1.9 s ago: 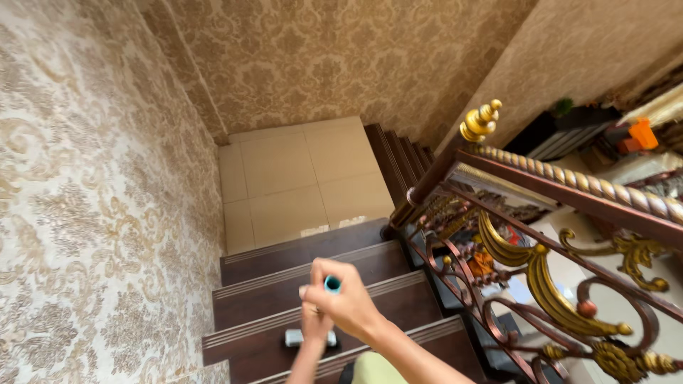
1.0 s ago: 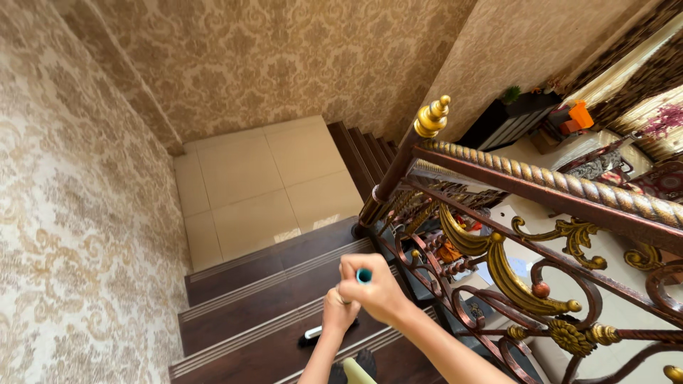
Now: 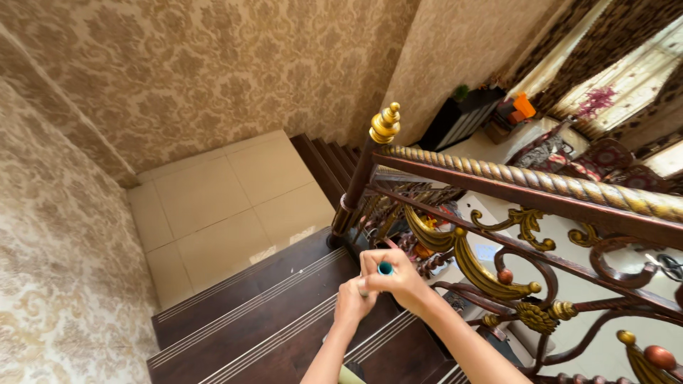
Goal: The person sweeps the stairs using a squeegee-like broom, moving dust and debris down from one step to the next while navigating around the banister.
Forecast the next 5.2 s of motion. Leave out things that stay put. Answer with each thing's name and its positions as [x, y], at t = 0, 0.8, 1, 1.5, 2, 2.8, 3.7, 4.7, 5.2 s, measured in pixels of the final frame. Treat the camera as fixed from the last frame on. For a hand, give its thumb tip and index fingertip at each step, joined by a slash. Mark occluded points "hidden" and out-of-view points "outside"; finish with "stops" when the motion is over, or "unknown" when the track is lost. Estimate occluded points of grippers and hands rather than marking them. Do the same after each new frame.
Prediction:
grey long-handled broom with teal tip: [363, 291] [395, 282] [399, 289] [398, 290] [406, 273] [405, 275] [403, 296] [438, 280] [440, 257]
left hand: [377, 289]/[372, 282] [408, 287]/[403, 284] [412, 296]/[400, 291] [406, 296]/[402, 295] [417, 279]/[409, 279] [411, 281]/[409, 281] [408, 308]/[408, 301] [442, 299]/[424, 297] [439, 262]/[433, 260]
right hand: [363, 283]/[384, 280] [402, 301]/[417, 291] [418, 294]/[435, 285] [416, 283]/[431, 281] [405, 234]/[420, 251] [438, 266]/[445, 280] [422, 273]/[439, 293] [462, 233]/[483, 257] [467, 227]/[474, 243]

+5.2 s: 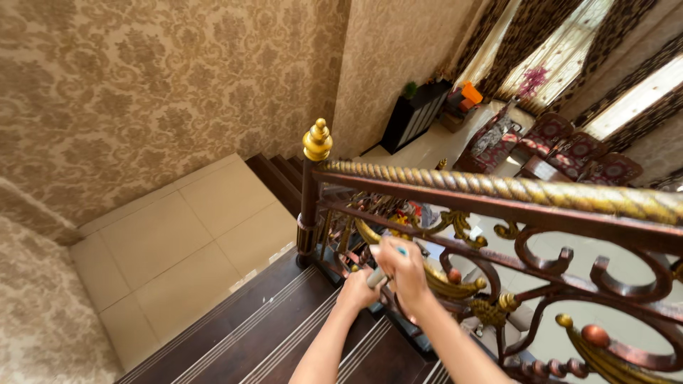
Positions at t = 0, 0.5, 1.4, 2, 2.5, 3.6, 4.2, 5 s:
grey long-handled broom with teal tip: [374, 279] [348, 289] [324, 343] [284, 355] [250, 383] [294, 330] [317, 323] [296, 347]
left hand: [382, 280]/[377, 279] [377, 292]/[368, 287] [349, 319]/[341, 302] [305, 329]/[302, 337] [274, 366]/[272, 361] [314, 314]/[311, 318] [326, 312]/[323, 308] [316, 331]/[310, 322]
right hand: [383, 250]/[393, 266] [370, 304]/[391, 292] [321, 360]/[332, 348] [263, 345]/[292, 350] [225, 381]/outside [299, 316]/[324, 325] [302, 337]/[297, 332] [269, 376]/[290, 354]

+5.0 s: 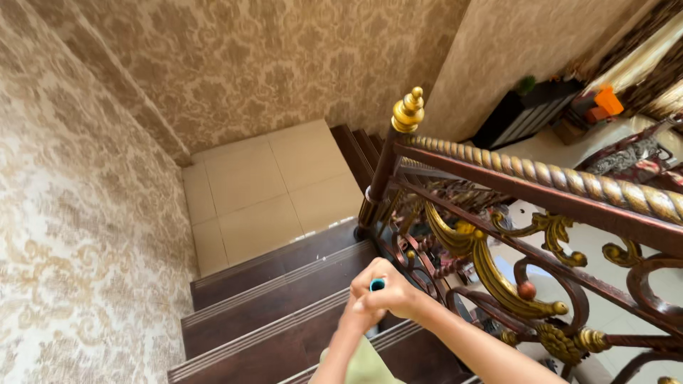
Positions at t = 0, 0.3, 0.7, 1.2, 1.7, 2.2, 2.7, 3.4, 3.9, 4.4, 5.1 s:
grey long-handled broom with teal tip: [372, 306] [328, 329] [284, 299] [252, 322] [206, 284] [64, 312] [49, 304] [139, 297] [139, 248] [155, 267] [206, 236]
left hand: [384, 303]/[380, 293] [346, 316]/[342, 309] [307, 291]/[295, 300] [280, 304]/[275, 303] [252, 274]/[244, 281] [83, 331]/[97, 329] [114, 290]/[111, 296] [180, 307]/[177, 303] [178, 255]/[179, 252] [207, 276]/[205, 274] [242, 246]/[239, 249]
right hand: [362, 314]/[382, 304] [312, 325]/[336, 325] [301, 300]/[320, 315] [238, 292]/[267, 291] [210, 222]/[238, 233] outside/[6, 315] outside/[7, 267] [116, 266]/[130, 276] [101, 212]/[123, 222] [128, 236]/[147, 244] [162, 197]/[189, 198]

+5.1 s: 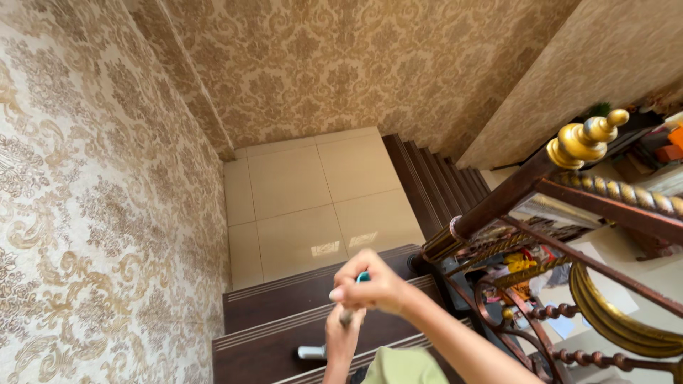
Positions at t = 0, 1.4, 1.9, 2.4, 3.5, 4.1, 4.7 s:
grey long-handled broom with teal tip: [345, 319] [420, 270] [482, 275] [514, 263] [505, 276] [491, 281] [511, 262]
left hand: [359, 312]/[353, 314] [426, 271]/[416, 274] [477, 278]/[468, 277] [511, 261]/[500, 257] [504, 288]/[494, 283] [496, 287]/[491, 285] [520, 266]/[508, 265]
right hand: [339, 296]/[373, 297] [442, 268]/[455, 289] [506, 223]/[521, 248] [563, 239]/[574, 263] [535, 279]/[547, 276] [515, 287]/[523, 280] [562, 217]/[575, 246]

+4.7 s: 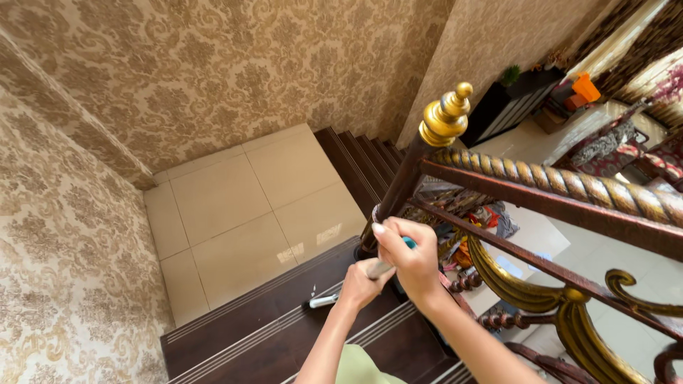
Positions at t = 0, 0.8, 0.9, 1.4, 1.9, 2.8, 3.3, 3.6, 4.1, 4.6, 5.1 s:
grey long-handled broom with teal tip: [368, 274] [347, 268] [352, 278] [353, 276] [396, 276] [403, 273] [346, 298] [285, 326] [228, 359] outside outside
left hand: [393, 269]/[386, 269] [362, 261]/[362, 259] [369, 271]/[366, 268] [372, 277]/[369, 271] [411, 276]/[404, 279] [415, 277]/[415, 272] [365, 297]/[359, 295] [319, 316]/[313, 315] [269, 344]/[264, 345] [209, 365]/[205, 366] outside
right hand: [385, 225]/[403, 254] [350, 246]/[366, 264] [348, 238]/[372, 256] [365, 278]/[377, 292] [400, 262]/[421, 269] [424, 276]/[438, 285] [358, 262]/[380, 279] [277, 327]/[300, 334] [171, 340]/[195, 359] outside outside

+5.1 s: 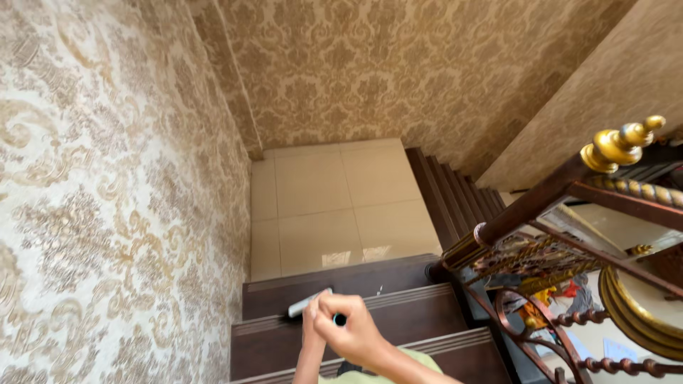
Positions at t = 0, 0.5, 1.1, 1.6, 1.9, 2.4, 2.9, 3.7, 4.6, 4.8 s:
grey long-handled broom with teal tip: [320, 311] [274, 319] [214, 337] [181, 333] [177, 353] [218, 322] [288, 308] [375, 263] [490, 245] [496, 254]
left hand: [333, 298]/[331, 295] [291, 304]/[292, 308] [245, 316]/[241, 311] [198, 315]/[203, 313] [159, 336]/[175, 331] [242, 306]/[237, 316] [319, 314]/[315, 307] [395, 266]/[386, 275] [497, 259]/[483, 260] [499, 263]/[493, 265]
right hand: [313, 314]/[331, 323] [240, 277]/[267, 290] [156, 295]/[181, 312] [92, 345]/[124, 355] [104, 332]/[138, 342] [190, 318]/[217, 332] [278, 285]/[304, 287] [387, 214]/[404, 238] [541, 195]/[553, 217] [525, 216]/[534, 227]

